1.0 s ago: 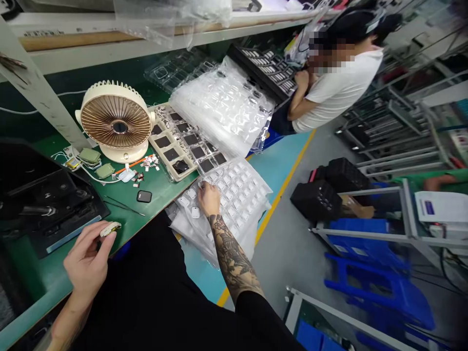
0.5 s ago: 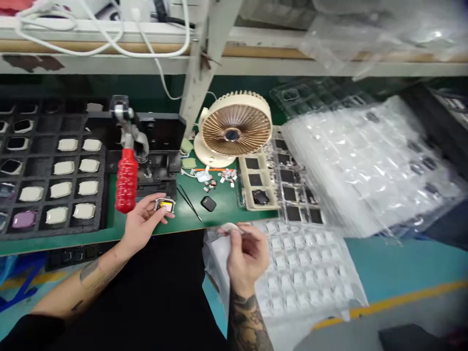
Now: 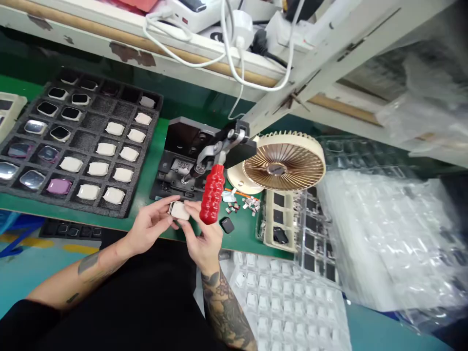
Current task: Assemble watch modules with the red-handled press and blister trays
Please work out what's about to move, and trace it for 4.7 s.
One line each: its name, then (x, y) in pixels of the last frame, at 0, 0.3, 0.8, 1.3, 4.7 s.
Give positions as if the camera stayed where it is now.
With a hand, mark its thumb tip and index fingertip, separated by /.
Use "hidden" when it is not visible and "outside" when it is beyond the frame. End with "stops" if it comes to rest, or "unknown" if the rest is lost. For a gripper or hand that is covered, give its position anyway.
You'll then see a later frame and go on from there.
watch module with white case: (178, 210) (178, 212) (165, 203) (159, 209) (89, 141)
white watch back cover: (180, 211) (178, 210) (166, 201) (160, 206) (89, 140)
red press handle: (212, 194) (212, 194) (212, 194) (230, 216) (187, 197)
black tweezers: (209, 217) (209, 217) (209, 217) (209, 217) (215, 236)
left hand: (177, 216)/(181, 199) (175, 214)/(181, 199) (166, 202)/(170, 191) (169, 215)/(164, 206) unknown
right hand: (184, 220)/(184, 208) (185, 216)/(185, 203) (198, 210)/(204, 198) (224, 230)/(196, 188) (215, 225)/(212, 217)

